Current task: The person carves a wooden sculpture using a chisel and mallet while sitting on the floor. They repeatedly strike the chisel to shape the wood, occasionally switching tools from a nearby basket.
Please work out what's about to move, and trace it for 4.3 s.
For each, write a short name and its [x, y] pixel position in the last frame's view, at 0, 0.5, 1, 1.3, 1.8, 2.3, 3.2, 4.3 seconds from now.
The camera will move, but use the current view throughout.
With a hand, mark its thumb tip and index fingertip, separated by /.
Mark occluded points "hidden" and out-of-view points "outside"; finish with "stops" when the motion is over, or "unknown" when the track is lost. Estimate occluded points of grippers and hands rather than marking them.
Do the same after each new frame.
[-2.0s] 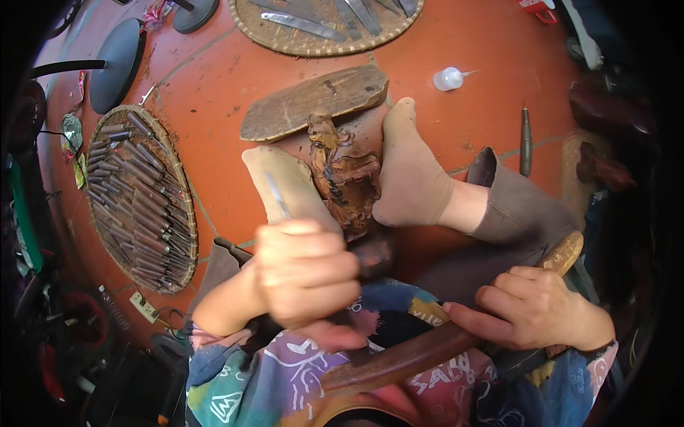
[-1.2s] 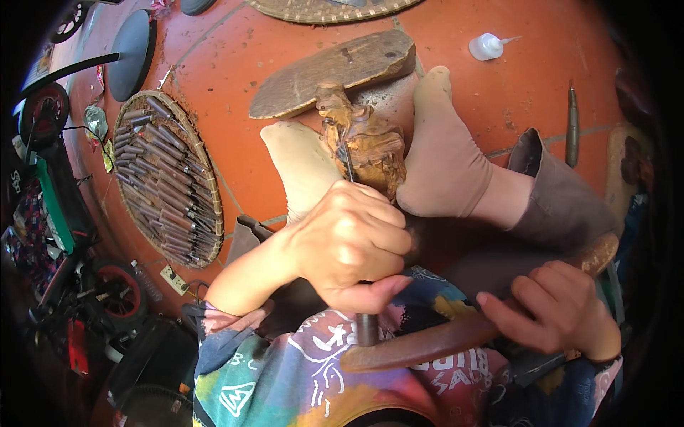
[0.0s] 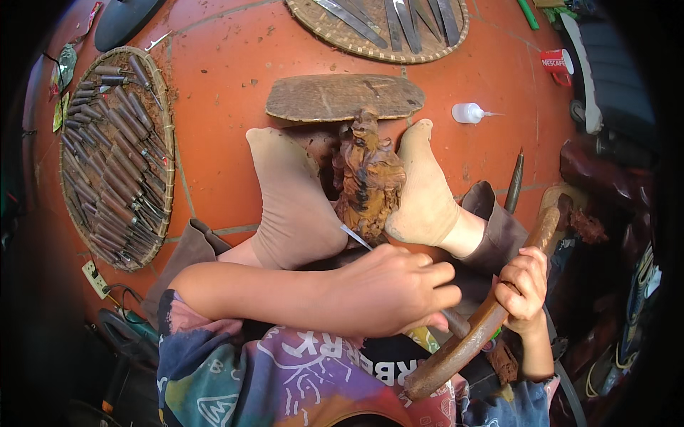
long wooden mallet: [492, 315] [465, 290] [453, 275] [451, 264] [455, 260] [451, 258] [508, 240] [449, 272]
wooden-handled chisel: [411, 284] [401, 282] [360, 241] [104, 212] hidden hidden hidden hidden
narrow wooden-handled chisel: hidden hidden hidden hidden [102, 253] [110, 247] [443, 272] [314, 111]
left hand: [438, 327]/[438, 299] [444, 336]/[427, 299] [372, 256]/[381, 220] [100, 190]/[96, 199] [82, 239]/[89, 239] [114, 227]/[112, 236] [483, 352]/[450, 312] [246, 47]/[254, 79]
right hand: [489, 294]/[498, 290] [465, 285]/[466, 275] [468, 272]/[463, 257] [465, 257]/[464, 249] [464, 258]/[464, 248] [466, 258]/[461, 243] [452, 270]/[463, 259] [461, 267]/[462, 257]

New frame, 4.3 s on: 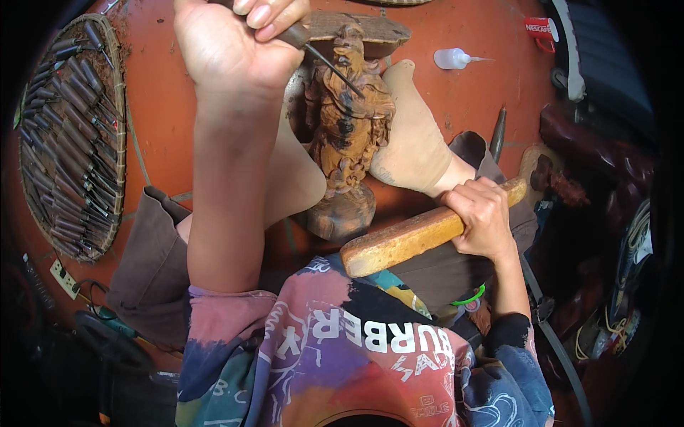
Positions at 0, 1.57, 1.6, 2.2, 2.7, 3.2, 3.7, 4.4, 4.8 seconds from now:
long wooden mallet: [438, 225] [463, 204] [477, 182] [581, 136] [483, 192] [459, 185] [454, 186] [456, 183] [528, 73]
narrow wooden-handled chisel: [283, 30] [343, 36] [358, 25] [236, 120] [176, 196] [243, 107] [250, 99] [254, 105] [285, 119]
left hand: outside outside/[323, 34] outside/[344, 48] outside/[397, 29] [60, 160]/[127, 130] [252, 106]/[226, 77] [287, 99]/[250, 76] [293, 103]/[264, 79] [283, 102]/[276, 84]
right hand: [451, 220]/[452, 208] [504, 221]/[500, 177] [523, 220]/[520, 165] [607, 196]/[634, 121] [495, 233]/[497, 173] [472, 225]/[470, 171] stops

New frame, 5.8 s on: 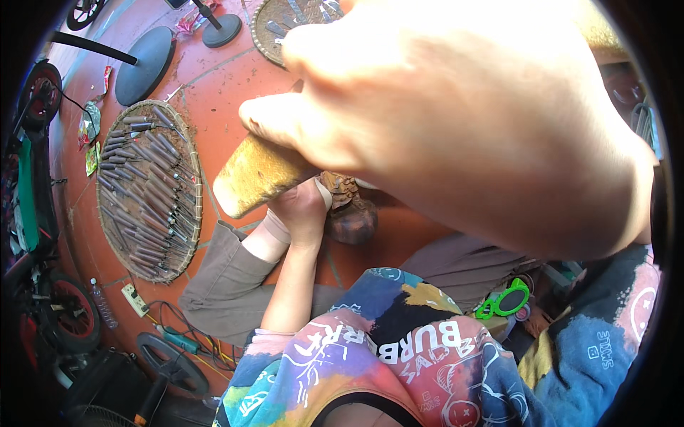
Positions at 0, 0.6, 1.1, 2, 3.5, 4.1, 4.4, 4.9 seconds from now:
long wooden mallet: [289, 160] [455, 166] [466, 161] [466, 157] [562, 112] [474, 188] stops
narrow wooden-handled chisel: [317, 164] [333, 156] [392, 195] [379, 188] [361, 120] [281, 182] [255, 181] [290, 183]
left hand: [304, 169]/[298, 155] [322, 196]/[318, 175] [429, 229]/[408, 214] [396, 238]/[378, 217] [361, 83]/[375, 111] [269, 177]/[273, 168] [266, 179]/[230, 171] [314, 175]/[282, 174]
right hand: [383, 185]/[296, 69] [442, 197]/[444, 179] [446, 197]/[452, 184] [448, 197]/[452, 184] [528, 132]/[528, 113] [458, 218]/[461, 205] [457, 212]/[458, 203] [456, 211]/[459, 203]

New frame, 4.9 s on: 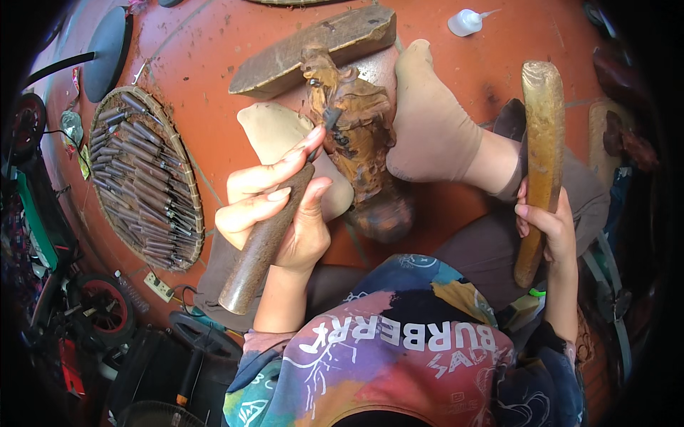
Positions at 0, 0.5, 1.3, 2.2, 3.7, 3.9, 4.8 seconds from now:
long wooden mallet: [543, 176] [543, 176] [457, 234] [465, 334] [492, 215] [491, 214] [510, 223]
narrow wooden-handled chisel: [286, 203] [293, 205] [278, 206] [289, 196] [439, 242] [468, 244] [400, 229]
left hand: [326, 179]/[271, 193] [340, 170]/[283, 186] [332, 167]/[283, 173] [345, 159]/[297, 170] [484, 345]/[449, 303] [503, 371]/[489, 289] [484, 311]/[442, 269]
right hand: [520, 208]/[522, 192] [521, 206]/[521, 192] [519, 274]/[527, 205] [483, 329]/[431, 360] [507, 229]/[503, 199] stops

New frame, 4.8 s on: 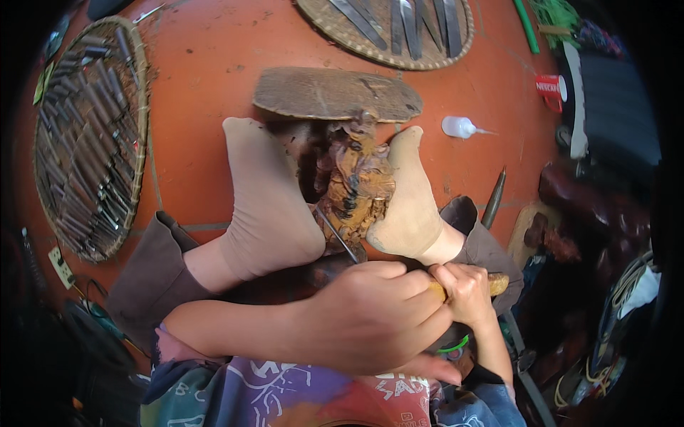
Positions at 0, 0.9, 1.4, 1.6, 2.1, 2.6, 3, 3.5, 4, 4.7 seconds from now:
long wooden mallet: [437, 290] hidden hidden [452, 288] [418, 274] [430, 287] [432, 291] [438, 292] [470, 329] [521, 309]
narrow wooden-handled chisel: [379, 290] [415, 264] [429, 254] [456, 213] [432, 325] [390, 273] [388, 256] [388, 252] [400, 255] [431, 250]
left hand: [444, 354]/[417, 325] [445, 335]/[424, 309] [469, 307]/[437, 300] [531, 199]/[486, 235] [468, 368]/[469, 332] [435, 325]/[406, 311] [429, 308]/[406, 292] [431, 308]/[406, 291] [445, 301]/[414, 289] [474, 264]/[455, 263]
right hand: [429, 297]/[434, 272] [437, 302]/[442, 282] [442, 300]/[447, 281] [441, 292]/[444, 274] [429, 281]/[430, 263] [429, 296]/[427, 271] [430, 298]/[427, 271] [431, 296]/[428, 272] [476, 283]/[481, 298] [504, 259]/[520, 267]

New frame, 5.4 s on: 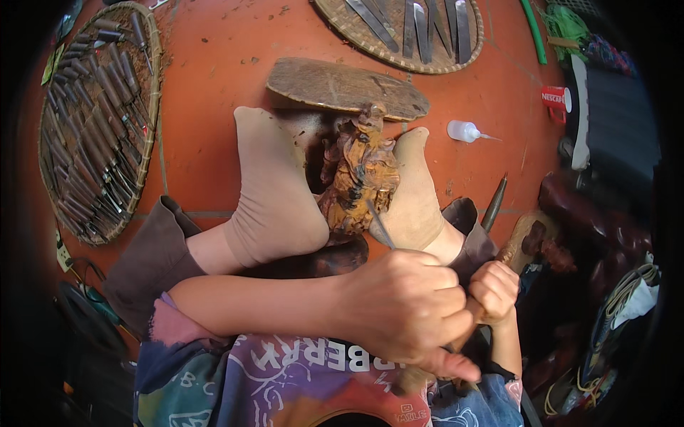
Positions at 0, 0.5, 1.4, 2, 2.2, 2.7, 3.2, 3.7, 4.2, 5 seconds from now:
long wooden mallet: [472, 318] [437, 292] [446, 266] [434, 269] [432, 277] [427, 291] stops
narrow wooden-handled chisel: [417, 294] [375, 276] [85, 200] hidden hidden hidden hidden hidden hidden hidden
flared wooden-handled chisel: hidden hidden hidden [100, 164] [93, 160] [391, 302] [379, 288] [377, 269] stops
left hand: [467, 368]/[426, 323] [418, 359]/[395, 311] [79, 184]/[79, 192] [108, 144]/[97, 145] [96, 145]/[81, 145] [432, 340]/[418, 324] [406, 377]/[415, 330] [404, 364]/[383, 319] [396, 364]/[381, 316] [404, 366]/[386, 317]
right hand: [459, 283]/[473, 287] [450, 285]/[449, 271] [448, 269]/[455, 258] [444, 270]/[445, 257] [442, 276]/[446, 266] [443, 285]/[446, 273] [447, 286]/[450, 273] [445, 290]/[448, 273] stops

